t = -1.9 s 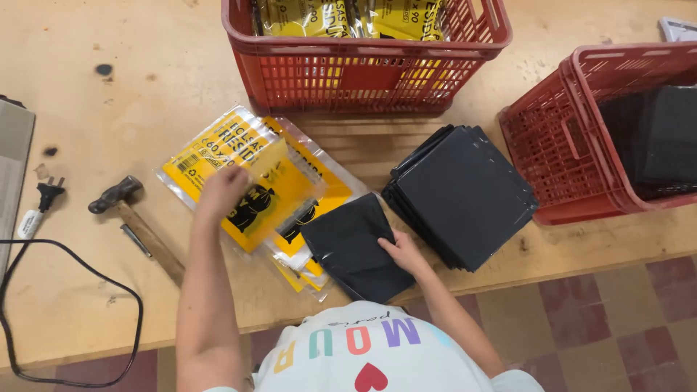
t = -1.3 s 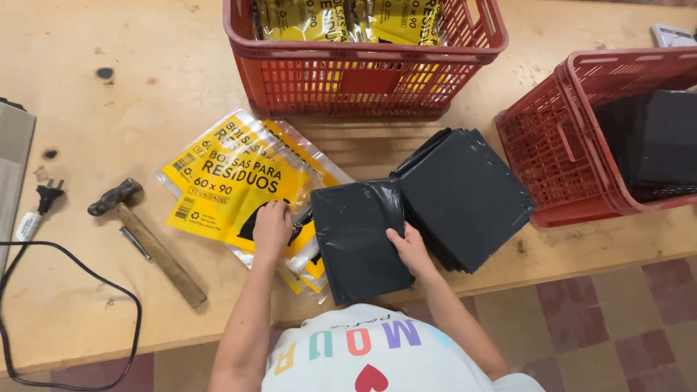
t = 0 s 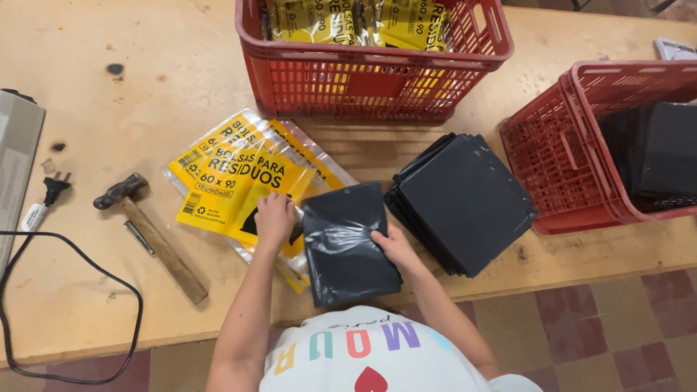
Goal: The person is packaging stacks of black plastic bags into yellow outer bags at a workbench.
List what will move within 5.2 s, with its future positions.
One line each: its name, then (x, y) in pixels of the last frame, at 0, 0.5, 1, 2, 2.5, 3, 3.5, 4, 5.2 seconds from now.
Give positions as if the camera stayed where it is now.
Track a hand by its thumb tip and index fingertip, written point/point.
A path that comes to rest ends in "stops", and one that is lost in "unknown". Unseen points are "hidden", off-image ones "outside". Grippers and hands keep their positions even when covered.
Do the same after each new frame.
folded black plastic bag bundle: (350, 243) (366, 240) (360, 237) (362, 242) (372, 246) (356, 251) (334, 264) (325, 269) hidden
yellow printed outer bag: (246, 194) (247, 195) (246, 196) (245, 200) (252, 201) (247, 199) (260, 203) (278, 220) hidden
left hand: (290, 203)/(289, 207) (295, 210)/(291, 212) (308, 219)/(290, 207) (299, 218)/(299, 218) (303, 219)/(304, 222) (304, 219)/(300, 221) (309, 230)/(309, 228) (284, 295)/(282, 299) (299, 294)/(300, 290)
right hand: (371, 231)/(370, 227) (385, 227)/(383, 221) (382, 225)/(378, 219) (383, 228)/(377, 221) (392, 232)/(385, 222) (369, 232)/(363, 223) (333, 212)/(340, 203) (353, 230)/(362, 237) unknown

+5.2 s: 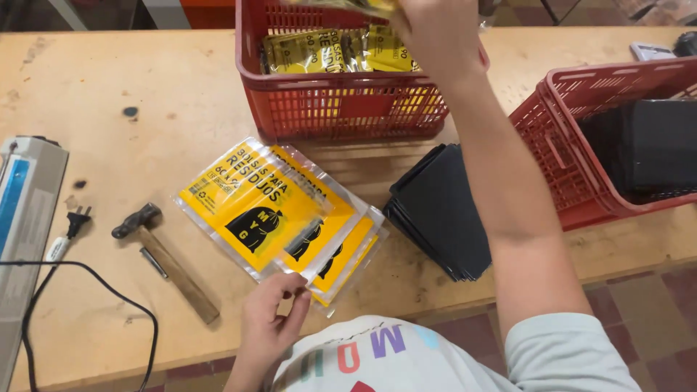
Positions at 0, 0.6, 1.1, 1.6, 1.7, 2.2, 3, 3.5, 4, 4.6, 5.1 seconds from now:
folded black plastic bag bundle: (449, 207) (464, 206) (351, 272) (359, 262) (361, 266) (359, 266) (347, 259) (314, 203) (367, 167) (369, 263) (363, 260)
yellow printed outer bag: (248, 207) (248, 207) (248, 207) (247, 200) (248, 200) (249, 199) (247, 189) (274, 216) (269, 208) stops
left hand: (304, 293)/(304, 288) (314, 272)/(317, 275) (320, 250)/(322, 237) (286, 239)/(281, 231) (287, 240)/(282, 231) (286, 232)/(284, 232) (287, 197)/(291, 194) (321, 255)/(318, 256) (300, 246)/(300, 246) (304, 236)/(301, 229) (309, 227)/(303, 235)

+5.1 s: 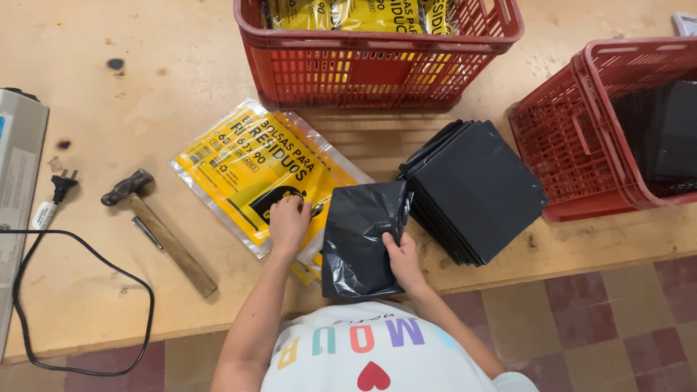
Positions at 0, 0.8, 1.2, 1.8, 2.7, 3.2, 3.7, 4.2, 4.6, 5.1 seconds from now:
folded black plastic bag bundle: (365, 240) (327, 248) (328, 248) (333, 250) hidden hidden hidden hidden hidden hidden
yellow printed outer bag: (272, 176) (271, 174) (266, 174) (330, 241) outside (395, 12) stops
folded black plastic bag bundle: (479, 191) (479, 191) (479, 191) (479, 191) (479, 191) (479, 191) (486, 191) (359, 246) (350, 237) (357, 240)
yellow printed outer bag: (223, 159) (223, 159) (223, 159) (223, 159) (223, 159) (223, 159) (223, 159) (223, 159) (253, 170) (251, 171)
left hand: (311, 205)/(304, 212) (303, 208)/(302, 208) (296, 224)/(294, 219) (302, 315)/(298, 314) (307, 287)/(304, 280) (313, 257)/(315, 256) (337, 242)/(339, 244) (327, 228)/(331, 217) (292, 215)/(288, 205) (288, 213)/(286, 210)
right hand: (385, 228)/(383, 235) (340, 212)/(348, 195) (341, 179)/(341, 180) (391, 277)/(396, 287) outside (433, 211)/(441, 190) (442, 199)/(443, 202) (355, 246)/(363, 214) (377, 234)/(377, 235) (387, 239)/(383, 236)

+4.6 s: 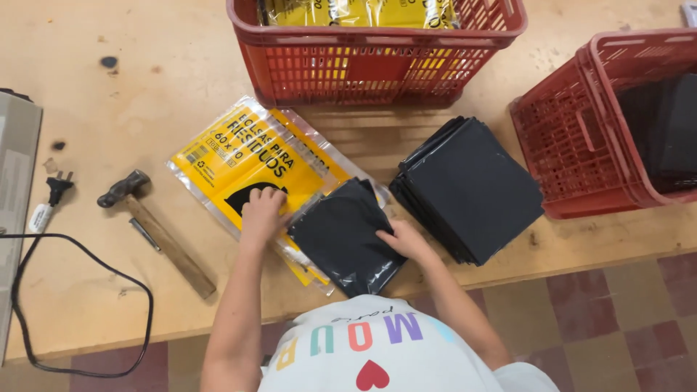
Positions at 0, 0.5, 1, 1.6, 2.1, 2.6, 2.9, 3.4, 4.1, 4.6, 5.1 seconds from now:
folded black plastic bag bundle: (347, 237) (355, 241) (361, 242) (343, 225) (334, 211) (365, 228) (360, 231) (365, 232) (344, 240) (320, 243) (310, 245)
yellow printed outer bag: (246, 172) (247, 173) (248, 174) (236, 165) (248, 180) (251, 185) (251, 182) (251, 181) (247, 178) (249, 179) (245, 190)
left hand: (290, 214)/(286, 205) (286, 213)/(284, 210) (286, 208)/(286, 209) (274, 192)/(272, 187) (291, 200)/(291, 196) (296, 207)/(293, 202) (293, 203)/(294, 203) (295, 197)/(295, 207) (307, 198)/(300, 197) (295, 217)/(294, 204) (259, 267)/(256, 257)
right hand: (376, 233)/(376, 233) (386, 237)/(382, 235) (392, 236)/(386, 234) (372, 215)/(373, 217) (360, 211)/(359, 209) (393, 229)/(390, 231) (387, 230)/(385, 232) (397, 230)/(394, 231) (365, 236)/(362, 233) (329, 182)/(339, 177) (338, 198)/(341, 205)

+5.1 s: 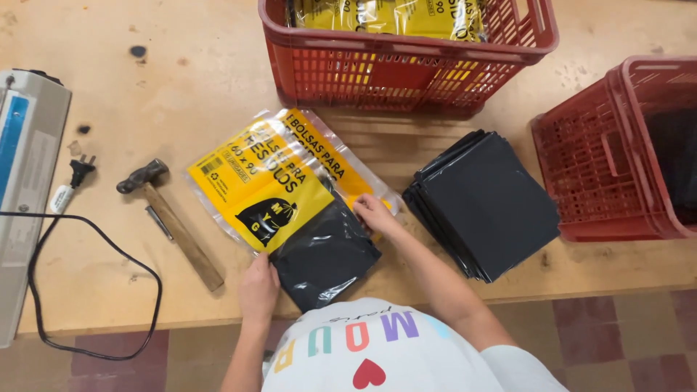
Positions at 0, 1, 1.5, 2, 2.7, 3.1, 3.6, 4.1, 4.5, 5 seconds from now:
folded black plastic bag bundle: (323, 250) (342, 247) (345, 230) hidden hidden hidden hidden hidden hidden hidden
yellow printed outer bag: (261, 187) (338, 226) (331, 211) (349, 132) (375, 18) stops
folded black plastic bag bundle: (489, 205) (489, 205) (489, 205) (489, 205) (493, 202) (381, 231) (362, 247) (368, 250) (416, 232) (406, 241)
yellow printed outer bag: (300, 180) (300, 180) (300, 180) (349, 265) (305, 185) (296, 179) stops
left hand: (269, 265)/(267, 255) (291, 268)/(287, 255) (300, 267)/(294, 257) (325, 239)/(308, 215) (277, 171)/(263, 146) (321, 202)/(326, 199) (333, 223)/(334, 217) (337, 217)/(336, 214) (334, 222)/(325, 214) (332, 206)/(328, 208)
right hand: (353, 203)/(355, 210) (403, 227)/(406, 233) (382, 206)/(380, 192) unknown

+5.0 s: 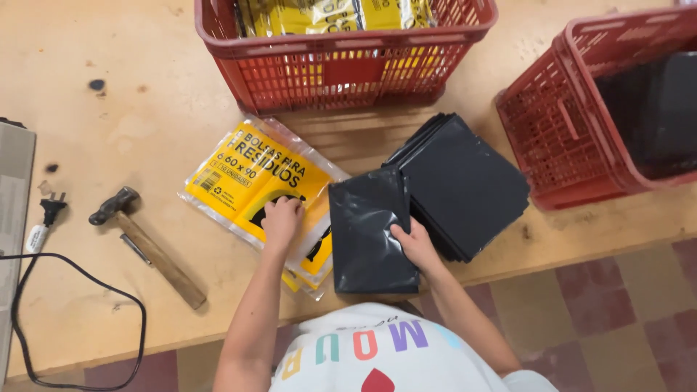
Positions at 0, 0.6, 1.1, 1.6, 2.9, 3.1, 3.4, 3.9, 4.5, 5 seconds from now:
folded black plastic bag bundle: (372, 232) (386, 235) (385, 230) (384, 240) (337, 262) (334, 260) (337, 263) (342, 251) hidden hidden
yellow printed outer bag: (262, 187) (260, 189) (263, 193) (262, 190) (256, 195) (254, 194) (275, 204) (322, 218) (346, 203) outside
yellow printed outer bag: hidden hidden hidden hidden hidden hidden hidden hidden (365, 264) (343, 258)
left hand: (301, 208)/(299, 211) (297, 208)/(297, 209) (298, 215)/(297, 215) (311, 205)/(302, 211) (269, 263)/(262, 259) (271, 269)/(266, 261) (281, 279)/(277, 270) (284, 286)/(282, 276) (313, 227)/(313, 215) (365, 289)/(359, 273)
right hand: (391, 224)/(392, 216) (395, 227)/(391, 221) (391, 217)/(388, 211) (393, 225)/(391, 224) (330, 191)/(331, 195) (321, 190)/(322, 197) (341, 212)/(349, 218) (378, 224)/(381, 234) (323, 219)/(305, 180) outside

